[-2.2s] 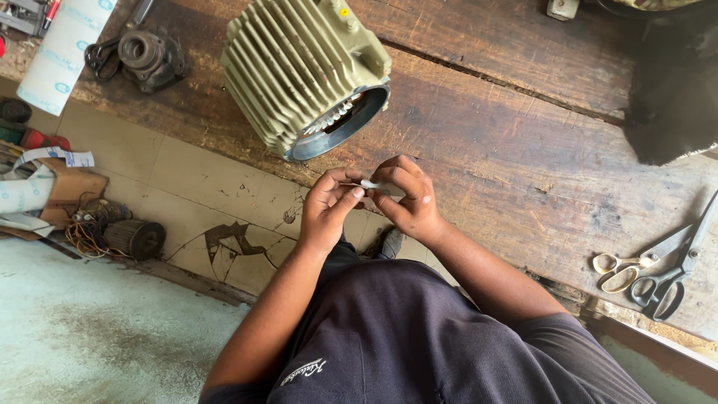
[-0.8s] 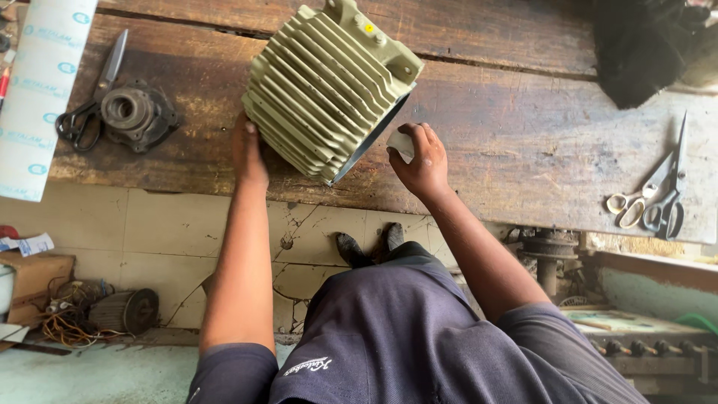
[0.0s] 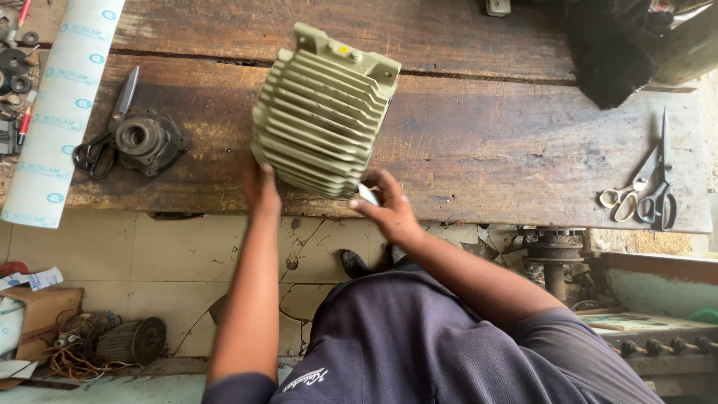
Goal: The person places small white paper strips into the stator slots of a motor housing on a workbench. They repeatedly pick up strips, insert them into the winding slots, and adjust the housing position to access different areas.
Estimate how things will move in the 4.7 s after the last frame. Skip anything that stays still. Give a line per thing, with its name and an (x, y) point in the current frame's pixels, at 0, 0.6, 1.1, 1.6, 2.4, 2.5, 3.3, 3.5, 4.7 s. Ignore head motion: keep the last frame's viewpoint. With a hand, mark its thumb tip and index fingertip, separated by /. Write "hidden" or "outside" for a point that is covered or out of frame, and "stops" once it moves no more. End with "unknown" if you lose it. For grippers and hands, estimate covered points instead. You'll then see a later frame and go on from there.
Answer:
green finned motor housing: (323, 114) (305, 140) (324, 172) (313, 129) (308, 88) (308, 89) (305, 122) (307, 131) (340, 97)
small white paper strip: (368, 195) (382, 186) (407, 219) (389, 116) (360, 31) (361, 32) (420, 125) (399, 158) (410, 156)
left hand: (265, 165)/(263, 135) (292, 212)/(280, 188) (316, 249)/(302, 227) (276, 133)/(276, 135) (257, 44)/(263, 87) (256, 38)/(259, 76) (363, 184)/(325, 171) (388, 203)/(327, 176) (279, 96)/(271, 85)
right hand: (353, 205)/(357, 184) (361, 188)/(364, 185) (385, 220)/(385, 213) (366, 121)/(371, 123) (338, 46)/(344, 52) (339, 48)/(343, 54) (390, 127)/(406, 96) (374, 179)/(410, 131) (404, 157)/(409, 152)

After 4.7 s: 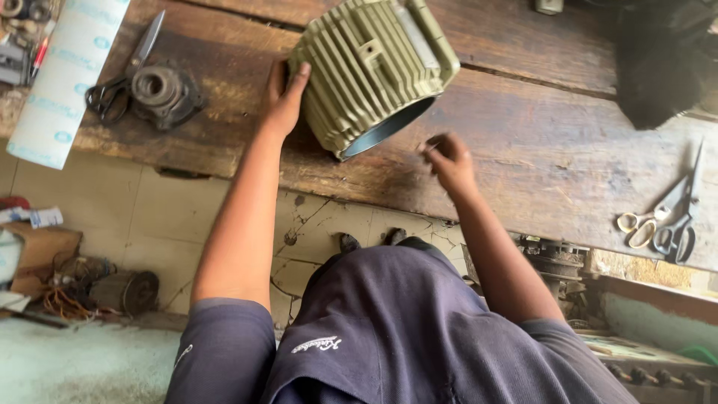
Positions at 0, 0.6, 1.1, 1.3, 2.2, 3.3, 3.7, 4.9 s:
green finned motor housing: (370, 74) (385, 100) (406, 108) stops
small white paper strip: (430, 148) (427, 187) (457, 184) (433, 205) (447, 202) (458, 204) (452, 204) (448, 196)
left hand: (306, 64)/(298, 52) (299, 120)/(277, 110) (340, 196)/(338, 209) (403, 213)/(404, 206) (423, 200)/(422, 195) (441, 210)/(437, 195) (433, 209)/(432, 200) (428, 191)/(428, 185)
right hand: (423, 148)/(428, 144) (418, 197)/(418, 174) (450, 198)/(449, 167) (450, 217)/(448, 188) (453, 215)/(454, 188) (462, 215)/(464, 194) (459, 212)/(466, 192) (449, 207)/(455, 183)

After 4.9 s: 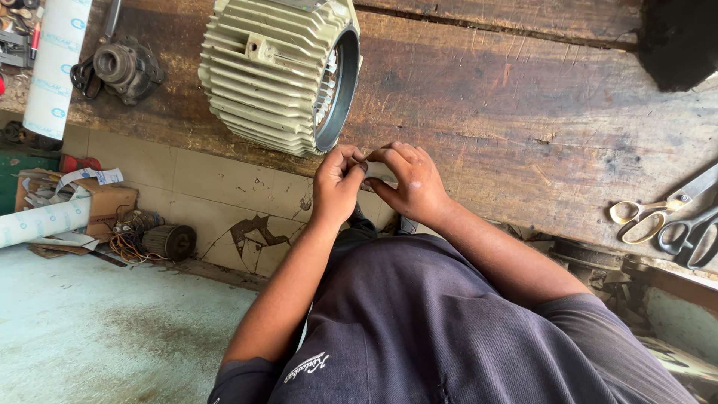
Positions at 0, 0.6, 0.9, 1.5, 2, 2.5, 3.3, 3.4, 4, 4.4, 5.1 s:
small white paper strip: (377, 171) (385, 162) (383, 162) (357, 86) hidden hidden (349, 80) stops
left hand: (365, 165)/(362, 158) (372, 170)/(372, 155) (372, 164)/(370, 151) (364, 173)/(350, 141) (368, 175)/(340, 134) stops
right hand: (371, 183)/(373, 158) (381, 170)/(379, 153) (379, 166)/(376, 151) (349, 87)/(347, 73) (343, 87)/(335, 72) (351, 78)/(347, 71) (354, 88)/(348, 68) (355, 86)/(347, 67) (364, 87)/(356, 72) (360, 85)/(354, 79) (363, 86)/(357, 78)

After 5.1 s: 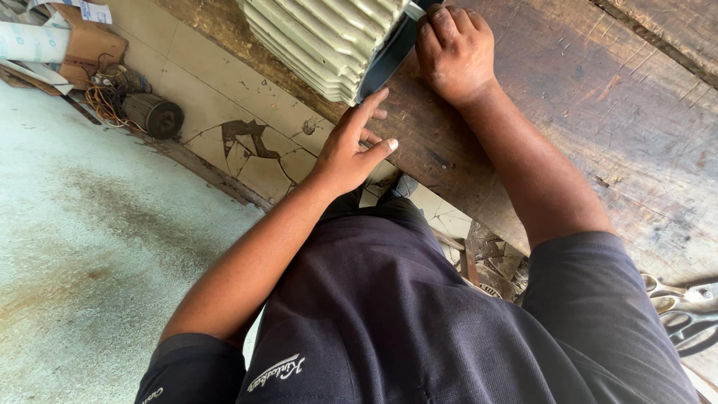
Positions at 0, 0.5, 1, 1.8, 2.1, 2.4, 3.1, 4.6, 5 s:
left hand: (395, 145)/(383, 89) (392, 144)/(382, 89) (391, 145)/(381, 89) (393, 145)/(382, 89) (392, 144)/(381, 89) (390, 144)/(380, 88) (392, 145)/(383, 89) (277, 34)/(282, 43) outside
right hand: (429, 34)/(426, 20) (426, 38)/(427, 23) (412, 37)/(416, 18) (426, 18)/(431, 14) (415, 9)/(417, 6) (419, 20)/(414, 7) (416, 21)/(416, 8) (225, 84)/(208, 55) (223, 30)/(230, 23)

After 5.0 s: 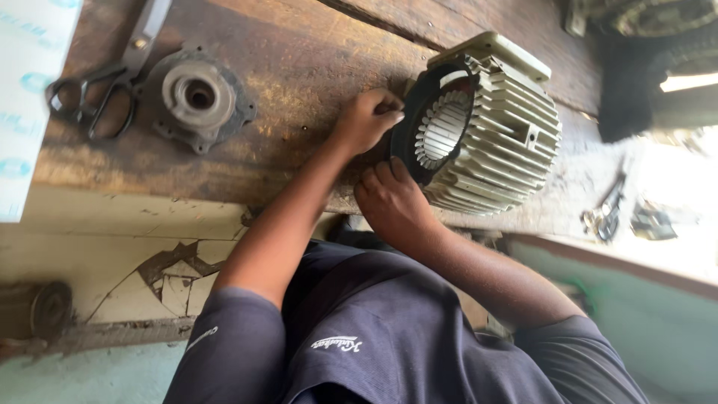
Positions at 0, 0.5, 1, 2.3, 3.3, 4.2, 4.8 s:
left hand: (400, 116)/(397, 107) (422, 125)/(426, 112) (426, 128)/(429, 113) (516, 151)/(514, 148) (496, 243)/(494, 227) (476, 260)/(463, 246) (471, 264)/(459, 247)
right hand: (368, 200)/(370, 191) (357, 197)/(367, 182) (348, 197)/(355, 189) (476, 199)/(489, 198) (450, 136)/(447, 128) (430, 123)/(423, 121) (430, 126)/(426, 121)

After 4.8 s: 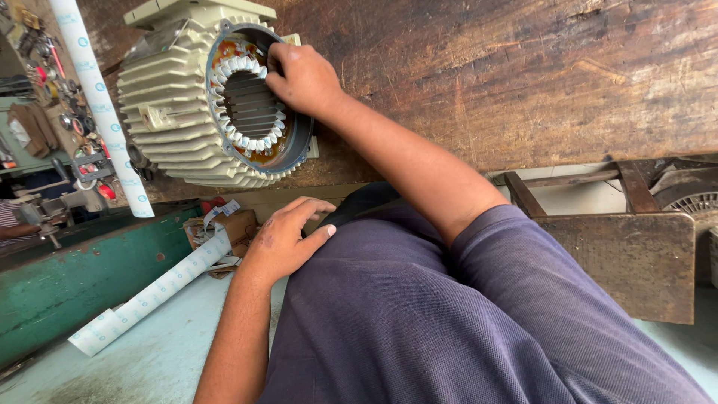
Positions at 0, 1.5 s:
left hand: (333, 230)/(332, 208) (252, 204)/(258, 194)
right hand: (271, 73)/(276, 66) (301, 72)/(293, 58)

